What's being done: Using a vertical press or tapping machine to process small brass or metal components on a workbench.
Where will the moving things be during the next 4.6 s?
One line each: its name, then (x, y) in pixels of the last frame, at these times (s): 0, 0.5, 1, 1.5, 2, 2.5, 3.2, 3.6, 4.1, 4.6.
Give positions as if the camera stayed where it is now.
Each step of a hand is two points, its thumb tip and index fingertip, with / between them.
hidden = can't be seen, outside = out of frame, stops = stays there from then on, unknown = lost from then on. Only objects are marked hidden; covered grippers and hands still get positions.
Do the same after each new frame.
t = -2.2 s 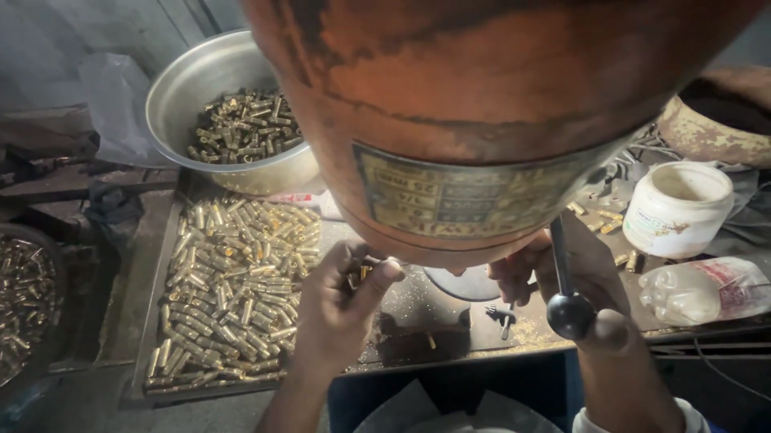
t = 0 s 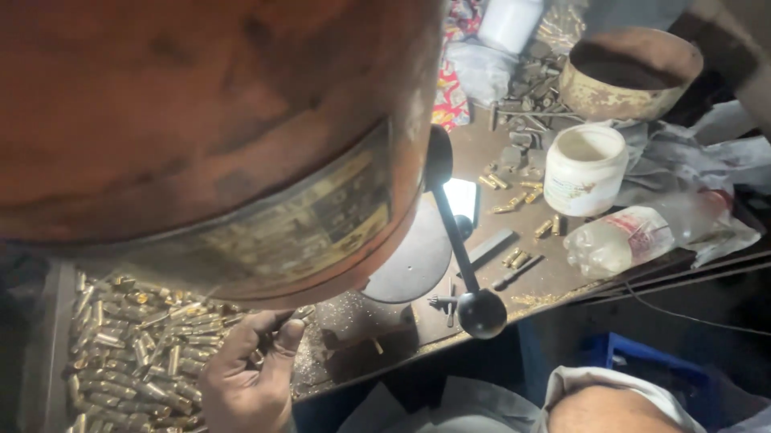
press lever with black ball knob: (477, 303) (477, 303) (477, 303) (493, 325) (493, 316) (494, 323) (481, 332) (445, 315) (462, 307) (465, 328)
handful of small brass parts: (277, 330) (261, 339) (270, 332) (291, 335) (118, 170) hidden hidden hidden hidden hidden
handful of small brass parts: hidden hidden hidden hidden hidden hidden (301, 307) (303, 319) (300, 326) (209, 342)
left hand: (294, 328)/(288, 317) (284, 331)/(277, 311) (290, 337)/(282, 315) (310, 335)/(297, 310) (66, 134)/(77, 128) (233, 276)/(234, 276) (326, 309)/(322, 301) (334, 301)/(326, 297) (336, 303)/(331, 292) (233, 319)/(230, 305)

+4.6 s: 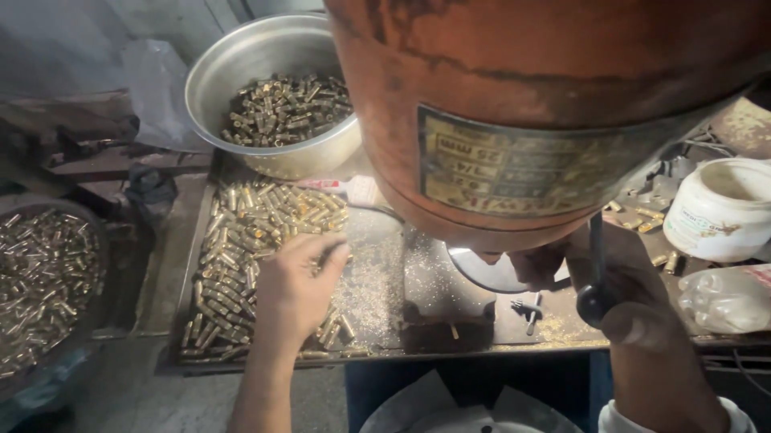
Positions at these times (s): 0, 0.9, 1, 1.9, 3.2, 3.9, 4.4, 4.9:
press lever with black ball knob: (596, 297) (599, 303) (591, 297) (598, 301) (581, 290) (591, 300) (600, 303) (596, 305)
handful of small brass parts: (320, 262) (414, 261) (413, 262) (381, 255) (410, 267) (390, 274) (380, 268) (370, 262)
left hand: (344, 248)/(342, 236) (444, 254)/(441, 245) (446, 255)/(442, 245) (399, 253)/(400, 245) (439, 257)/(437, 248) (424, 259)/(425, 238) (341, 247)/(338, 233) (401, 258)/(401, 253)
right hand: (630, 329)/(540, 238) (659, 329)/(524, 241) (631, 332)/(528, 246) (639, 333)/(531, 246) (612, 320)/(532, 249) (625, 330)/(544, 245) (638, 333)/(542, 244) (633, 334)/(540, 247)

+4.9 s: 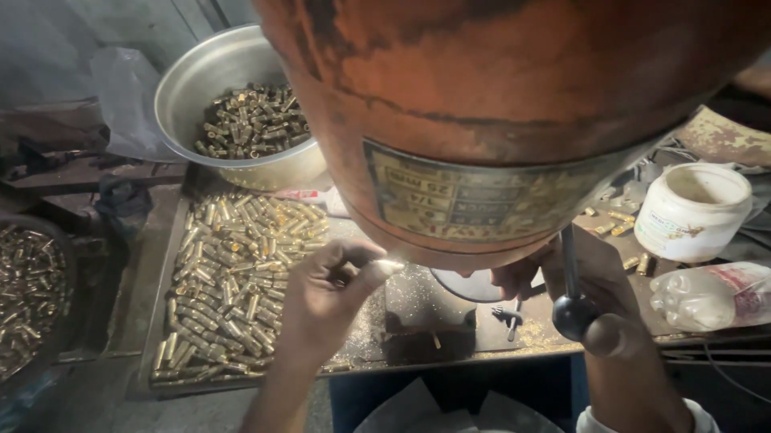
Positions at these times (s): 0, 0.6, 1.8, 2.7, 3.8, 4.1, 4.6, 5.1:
press lever with black ball knob: (573, 307) (547, 267) (579, 311) (572, 308) (579, 311) (579, 310) (582, 313) (554, 284)
handful of small brass parts: (353, 273) (394, 278) hidden (392, 284) (296, 277) (320, 280) (369, 287) (390, 288)
left hand: (383, 268)/(384, 263) (422, 266)/(421, 255) (308, 276)/(308, 268) (424, 268)/(414, 264) (315, 264)/(316, 259) (308, 293)/(308, 293) (404, 272)/(402, 266) (429, 268)/(425, 258)
right hand: (607, 334)/(517, 251) (535, 285)/(514, 245) (619, 332)/(522, 260) (616, 329)/(521, 241) (631, 338)/(533, 237) (626, 339)/(530, 242) (633, 335)/(524, 239) (555, 305)/(525, 232)

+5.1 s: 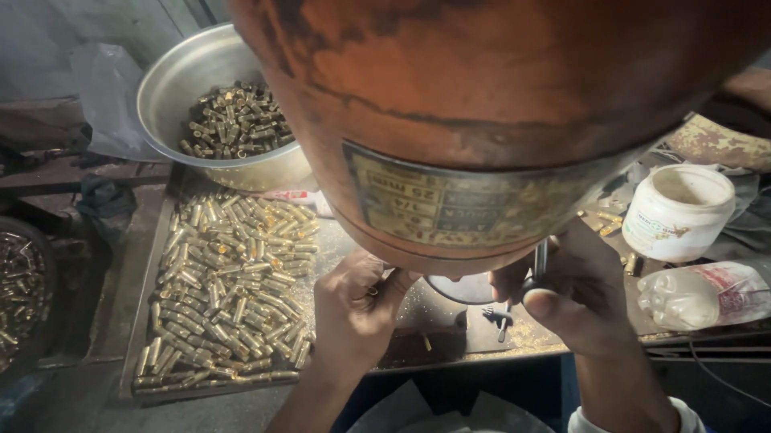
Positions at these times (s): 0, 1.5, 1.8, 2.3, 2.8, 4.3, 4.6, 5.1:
press lever with black ball knob: (538, 280) (563, 315) (565, 314) (538, 288) (551, 304) (570, 317) (570, 315) (534, 281)
handful of small brass parts: (375, 286) (320, 271) (344, 283) (375, 287) (370, 291) (360, 277) (373, 287) (377, 292)
left hand: (415, 267)/(410, 256) (327, 279)/(321, 269) (387, 272)/(384, 265) (411, 270)/(413, 255) (411, 273)/(412, 256) (394, 266)/(401, 276) (409, 268)/(404, 263) (412, 269)/(405, 261)
right hand: (539, 302)/(510, 229) (621, 345)/(520, 219) (620, 343)/(511, 243) (549, 310)/(515, 216) (554, 304)/(511, 217) (615, 341)/(507, 243) (567, 276)/(505, 253) (519, 298)/(507, 228)

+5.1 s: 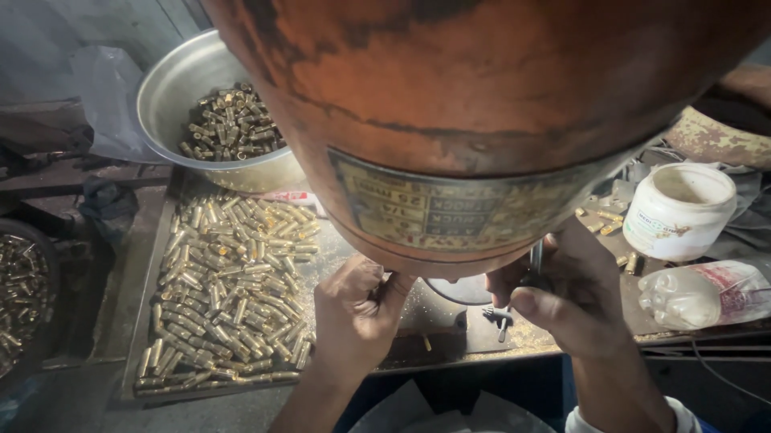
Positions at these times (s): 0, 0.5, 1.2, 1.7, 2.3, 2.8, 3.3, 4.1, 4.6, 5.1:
press lever with black ball knob: (535, 277) (568, 308) (570, 309) (568, 308) (562, 310) (530, 276) (565, 312) (561, 294) (561, 294) (570, 302)
handful of small brass parts: (378, 289) (346, 276) (330, 258) (321, 248) (367, 286) (375, 294) (369, 293) (279, 239) (285, 231) (300, 240)
left hand: (413, 266)/(406, 258) (382, 267)/(377, 251) (292, 251)/(299, 255) (323, 256)/(318, 249) (399, 267)/(382, 280) (408, 269)/(392, 280) (399, 269)/(391, 258) (299, 229)/(297, 215) (300, 231)/(295, 218) (323, 239)/(320, 231)
right hand: (520, 294)/(507, 224) (573, 316)/(505, 232) (587, 332)/(493, 229) (617, 344)/(510, 231) (592, 327)/(505, 230) (523, 293)/(508, 223) (603, 336)/(516, 224) outside outside (631, 379)/(555, 348)

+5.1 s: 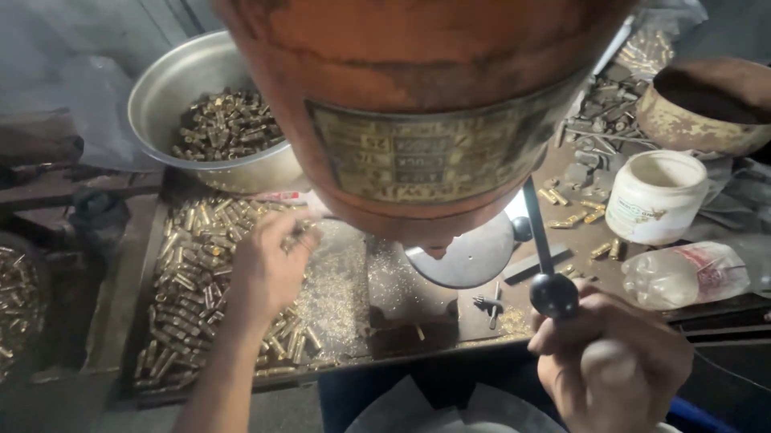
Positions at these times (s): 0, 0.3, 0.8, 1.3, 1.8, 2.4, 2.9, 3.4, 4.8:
press lever with black ball knob: (552, 286) (548, 282) (521, 267) (508, 251) (559, 283) (561, 285) (558, 289) (552, 289) (547, 283)
handful of small brass parts: (293, 237) (361, 269) (364, 271) (366, 270) (232, 119) hidden hidden hidden hidden
small brass sleeves: hidden hidden hidden hidden hidden hidden (316, 236) (375, 256) hidden
left hand: (316, 235)/(313, 228) (388, 263)/(388, 246) (401, 252)/(398, 240) (402, 253)/(401, 241) (278, 109)/(278, 104) (304, 214)/(306, 207) (315, 247)/(314, 244) (401, 254)/(388, 253) (303, 229)/(300, 222)
right hand: (603, 351)/(537, 330) (584, 282)/(542, 210) (523, 275)/(516, 192) (501, 253)/(507, 192) (603, 316)/(501, 226) (598, 305)/(500, 225) (576, 304)/(499, 221) (583, 312)/(501, 221) (596, 296)/(510, 207)

